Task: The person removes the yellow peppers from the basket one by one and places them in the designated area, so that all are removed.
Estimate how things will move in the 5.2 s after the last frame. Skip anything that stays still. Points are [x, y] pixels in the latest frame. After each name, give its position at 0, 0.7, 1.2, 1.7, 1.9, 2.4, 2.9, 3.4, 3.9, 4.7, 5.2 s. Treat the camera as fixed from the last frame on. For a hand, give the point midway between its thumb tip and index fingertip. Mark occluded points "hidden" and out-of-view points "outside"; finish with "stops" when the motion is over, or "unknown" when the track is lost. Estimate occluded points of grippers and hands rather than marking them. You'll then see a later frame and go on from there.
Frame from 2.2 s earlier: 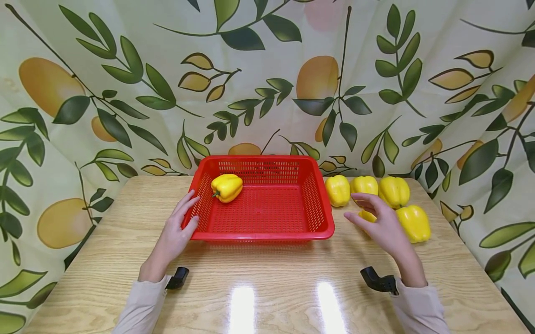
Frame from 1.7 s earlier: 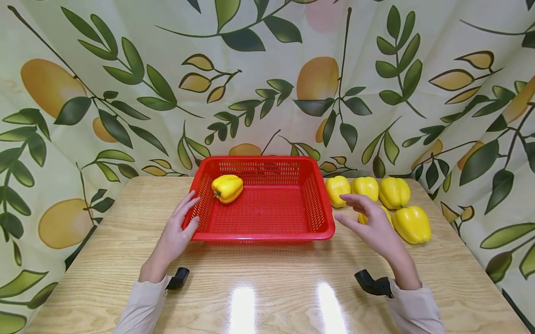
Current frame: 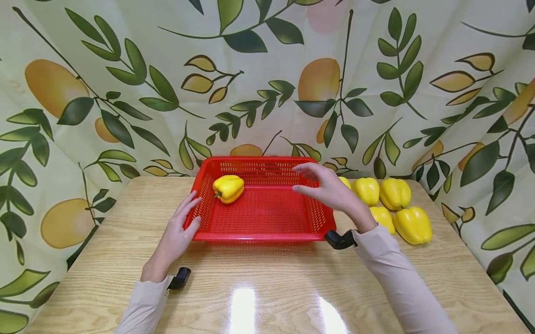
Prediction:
right hand: [296, 181] [280, 176] [267, 176] [257, 173] [254, 174] [246, 178] [237, 182] [235, 188] [231, 192] [226, 195] [225, 196]

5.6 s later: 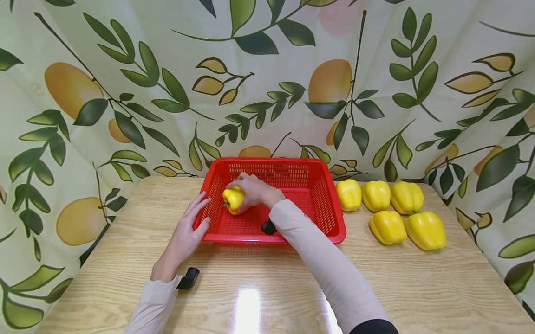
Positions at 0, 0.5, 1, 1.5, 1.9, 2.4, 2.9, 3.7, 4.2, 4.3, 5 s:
yellow bell pepper: [235, 199] [237, 201] [241, 201] [246, 193] [248, 189] [251, 186] [252, 182] [261, 178] [270, 177] [272, 176] [284, 180]
right hand: [232, 201] [235, 204] [240, 203] [244, 195] [247, 190] [250, 187] [250, 185] [260, 180] [268, 178] [269, 179] [283, 180]

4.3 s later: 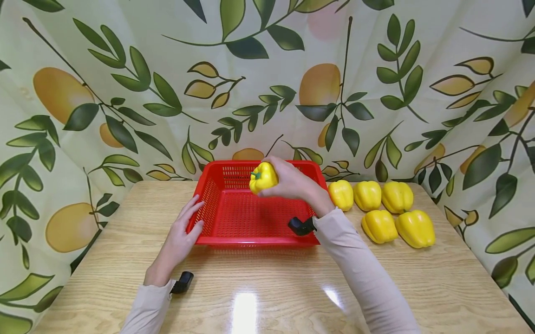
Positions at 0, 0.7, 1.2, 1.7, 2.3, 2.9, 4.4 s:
yellow bell pepper: [264, 178] [276, 181] [285, 184] [296, 190] [312, 195] [327, 199] [354, 204]
right hand: [262, 180] [276, 181] [284, 184] [294, 190] [310, 192] [328, 195] [358, 196]

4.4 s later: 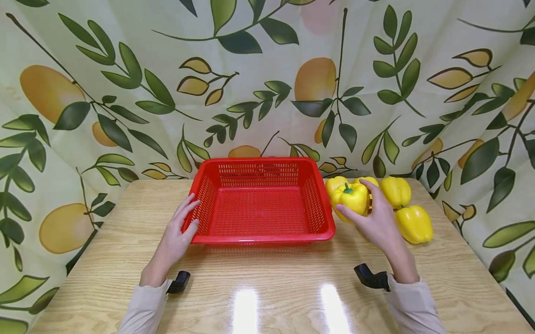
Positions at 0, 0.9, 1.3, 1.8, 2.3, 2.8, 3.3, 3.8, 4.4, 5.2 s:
yellow bell pepper: [350, 201] [349, 210] [349, 211] [347, 213] [345, 216] [344, 219] stops
right hand: [355, 193] [350, 201] [352, 204] [351, 205] [348, 210] [348, 213] stops

